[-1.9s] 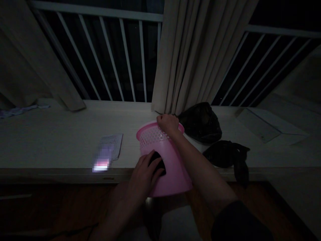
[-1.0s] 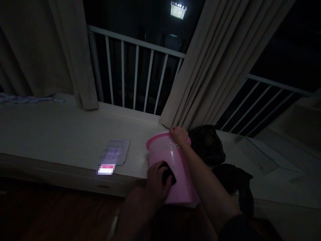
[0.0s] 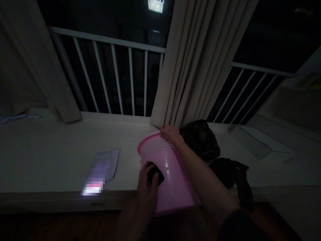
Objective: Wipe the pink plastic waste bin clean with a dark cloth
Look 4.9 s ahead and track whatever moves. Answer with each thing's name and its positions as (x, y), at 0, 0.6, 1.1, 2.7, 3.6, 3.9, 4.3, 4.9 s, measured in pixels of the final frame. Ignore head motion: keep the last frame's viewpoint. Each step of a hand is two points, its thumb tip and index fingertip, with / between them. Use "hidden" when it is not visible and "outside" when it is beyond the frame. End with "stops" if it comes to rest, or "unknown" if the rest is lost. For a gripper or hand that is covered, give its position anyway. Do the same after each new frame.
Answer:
pink plastic waste bin: (167, 173) (171, 181) (174, 184) (169, 189) stops
small dark cloth: (155, 173) (161, 181) (166, 187) (169, 196) (172, 202) (164, 193) (169, 188) (174, 185)
left hand: (154, 173)/(153, 166) (159, 182)/(159, 170) (165, 194)/(165, 176) (169, 203)/(172, 192) (170, 206)/(172, 194) (166, 198)/(167, 190) (171, 190)/(172, 181) (175, 188)/(177, 180)
right hand: (160, 131)/(164, 129) (164, 133)/(168, 133) (172, 134)/(173, 138) (163, 141)/(164, 138) (168, 136)/(167, 139) (168, 136)/(167, 139) (169, 136)/(168, 139) (172, 137)/(170, 140)

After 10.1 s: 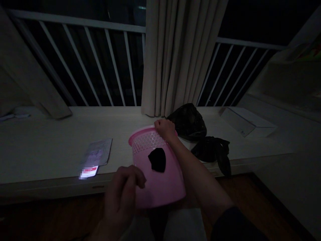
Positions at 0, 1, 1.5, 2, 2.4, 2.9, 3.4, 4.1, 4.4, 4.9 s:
small dark cloth: (157, 160) (159, 165) (151, 156) (161, 164) (164, 164) (159, 159) (158, 161) (158, 163) (159, 163) (156, 162)

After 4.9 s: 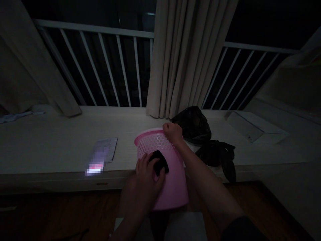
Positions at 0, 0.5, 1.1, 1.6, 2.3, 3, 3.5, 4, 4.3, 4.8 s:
small dark cloth: (160, 163) (159, 160) (161, 165) (164, 162) (169, 168) (167, 171) (163, 170) (168, 160) (179, 151) (174, 140)
left hand: (160, 168)/(158, 160) (159, 167)/(158, 156) (160, 169)/(159, 160) (166, 168)/(166, 159) (169, 174)/(171, 166) (167, 177)/(169, 168) (164, 176)/(161, 167) (162, 177)/(154, 160) (160, 176)/(156, 163) (159, 176)/(156, 164)
right hand: (165, 125)/(164, 128) (166, 124)/(165, 128) (165, 124)/(164, 128) (165, 124)/(164, 128) (165, 124)/(164, 127) (164, 145)/(169, 129) (173, 178)/(169, 161) (171, 172)/(167, 162) (180, 156)/(179, 154) (174, 145)/(170, 135)

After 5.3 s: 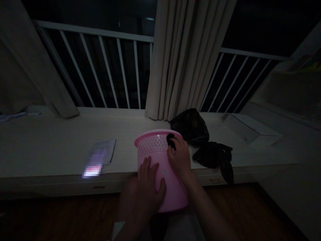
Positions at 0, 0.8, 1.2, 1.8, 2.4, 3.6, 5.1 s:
small dark cloth: (172, 141) (157, 153) (156, 152) (163, 153) (168, 146) (173, 162) (162, 167)
left hand: (159, 177)/(158, 166) (160, 177)/(155, 159) (159, 177)/(158, 162) (159, 177)/(158, 162) (159, 179)/(159, 164) (160, 178)/(152, 159) (153, 200)/(138, 177)
right hand: (172, 146)/(168, 139) (165, 156)/(157, 155) (154, 153)/(152, 141) (162, 153)/(162, 146) (169, 149)/(166, 145) (175, 168)/(168, 161) (166, 176)/(158, 169)

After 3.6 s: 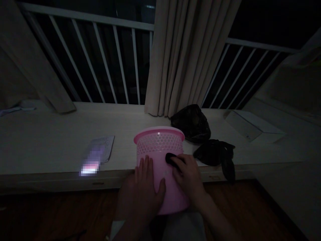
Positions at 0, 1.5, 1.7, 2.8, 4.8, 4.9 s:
pink plastic waste bin: (161, 170) (162, 165) (161, 166) (151, 171) (167, 169) (169, 168)
small dark cloth: (173, 161) (162, 167) (160, 177) (158, 186) (181, 179) (183, 179)
left hand: (160, 178)/(151, 158) (152, 199)/(136, 176) unknown
right hand: (175, 168)/(168, 160) (166, 176)/(158, 168) (168, 182)/(158, 175) (153, 207)/(156, 180) (173, 196)/(181, 173) (175, 196)/(183, 174)

